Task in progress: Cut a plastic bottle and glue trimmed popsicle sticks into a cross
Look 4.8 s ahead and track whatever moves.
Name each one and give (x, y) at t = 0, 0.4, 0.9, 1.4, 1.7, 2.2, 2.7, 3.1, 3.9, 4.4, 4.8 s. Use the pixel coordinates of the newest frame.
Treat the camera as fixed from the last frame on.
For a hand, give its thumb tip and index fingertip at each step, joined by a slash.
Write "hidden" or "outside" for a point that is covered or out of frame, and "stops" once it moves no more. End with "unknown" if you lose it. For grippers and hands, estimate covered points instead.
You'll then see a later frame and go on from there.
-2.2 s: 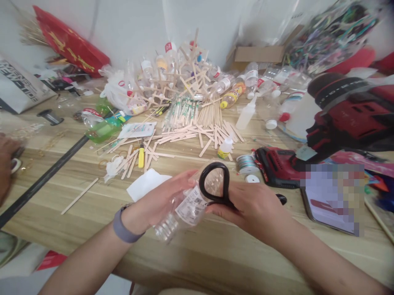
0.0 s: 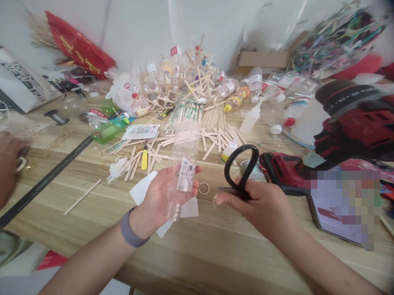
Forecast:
clear plastic water bottle: (185, 168) (189, 172) (192, 175) (192, 175) (194, 177) (197, 179) (197, 172) (192, 165) (200, 181) (197, 174) (195, 169)
black scissors: (241, 185) (242, 186) (228, 210) (236, 204) (237, 188) (232, 190) (233, 202) (242, 225) (221, 202) (224, 199) (233, 205)
left hand: (181, 165)/(193, 166) (181, 172)/(198, 168) (187, 174)/(200, 172) (186, 173)/(200, 173) (188, 173)/(203, 176) (194, 178)/(203, 178) (200, 186)/(203, 163) (202, 193)/(199, 162) (200, 175)/(212, 183) (199, 178)/(207, 174) (202, 187)/(205, 160)
right hand: (212, 193)/(232, 201) (225, 193)/(232, 202) (217, 213)/(200, 209) (221, 208)/(207, 209) (221, 193)/(220, 201) (217, 194)/(223, 200) (211, 196)/(226, 218) (213, 190)/(219, 212) (230, 196)/(218, 186) (224, 192)/(220, 194) (212, 193)/(218, 210)

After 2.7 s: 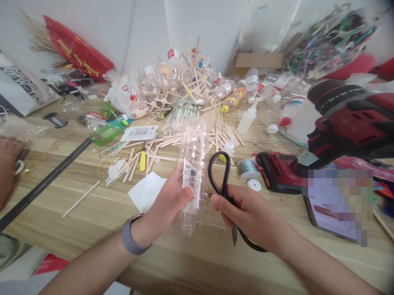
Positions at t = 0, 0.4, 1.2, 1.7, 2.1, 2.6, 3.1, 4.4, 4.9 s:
clear plastic water bottle: (193, 172) (189, 165) (197, 181) (193, 174) (191, 169) (194, 178) (198, 187) (165, 163) (170, 167)
black scissors: (229, 201) (237, 222) (217, 201) (220, 198) (229, 203) (233, 190) (235, 179) (229, 203) (224, 209)
left hand: (195, 185)/(200, 163) (198, 192)/(195, 162) (196, 175)/(209, 182) (196, 178)/(204, 174) (198, 186)/(201, 160) (189, 172)/(204, 178) (191, 176)/(203, 167) (166, 154)/(179, 164) (176, 163)/(184, 169)
right hand: (208, 195)/(222, 216) (209, 189)/(215, 211) (226, 194)/(215, 186) (220, 191)/(217, 193) (208, 192)/(215, 209) (210, 186)/(216, 193) (215, 182)/(220, 183) (222, 186)/(213, 195) (222, 202)/(213, 195)

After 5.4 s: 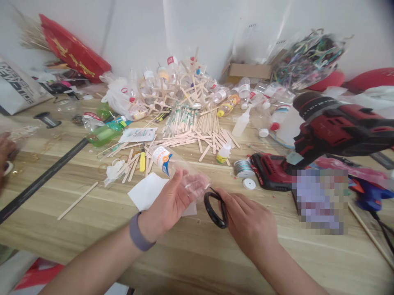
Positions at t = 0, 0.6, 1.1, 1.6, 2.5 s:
clear plastic water bottle: (177, 170) (181, 173) (174, 167) (170, 162) (176, 165)
black scissors: (219, 205) (238, 225) (226, 209) (213, 202) (212, 195)
left hand: (182, 166)/(190, 173) (191, 178)/(196, 172) (176, 162)/(185, 166) (166, 157)/(181, 161) (175, 158)/(182, 163)
right hand: (224, 199)/(215, 190) (220, 197)/(215, 211) (229, 201)/(218, 193) (220, 196)/(217, 192) (219, 194)/(220, 189)

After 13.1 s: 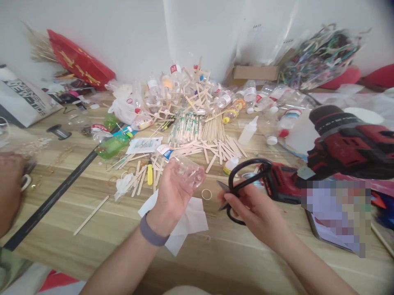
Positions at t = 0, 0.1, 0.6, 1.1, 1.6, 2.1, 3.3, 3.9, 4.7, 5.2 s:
clear plastic water bottle: (180, 166) (183, 161) (190, 154) (191, 155) (195, 156) (197, 152) hidden (195, 156) stops
black scissors: (240, 188) (244, 185) (225, 190) (225, 187) (239, 190) (248, 206) (231, 188) (242, 191) (243, 177) (240, 191)
left hand: (176, 159)/(186, 162) (183, 157)/(192, 159) (194, 153)/(202, 155) (198, 156)/(201, 158) (205, 157)/(203, 151) (208, 157)/(205, 153) unknown
right hand: (224, 192)/(222, 196) (229, 188)/(220, 184) (236, 184)/(225, 176) (233, 183)/(226, 182) (225, 181)/(230, 191) (228, 177)/(233, 192) (237, 184)/(230, 185) (226, 182)/(230, 194) (232, 181)/(232, 187) (226, 180)/(229, 195)

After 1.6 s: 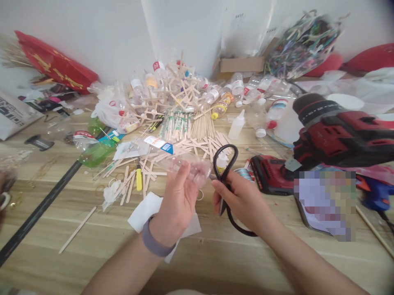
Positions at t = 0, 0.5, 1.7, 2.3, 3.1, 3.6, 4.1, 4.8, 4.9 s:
black scissors: (227, 188) (235, 206) (218, 188) (229, 190) (230, 175) (227, 191) (225, 174) (226, 195) (227, 189)
right hand: (212, 181)/(218, 190) (213, 178)/(219, 192) (223, 184)/(218, 185) (212, 182)/(218, 194) (218, 180)/(220, 186) (211, 180)/(216, 195) (218, 178)/(220, 184) (211, 179)/(213, 193) (211, 179)/(214, 194)

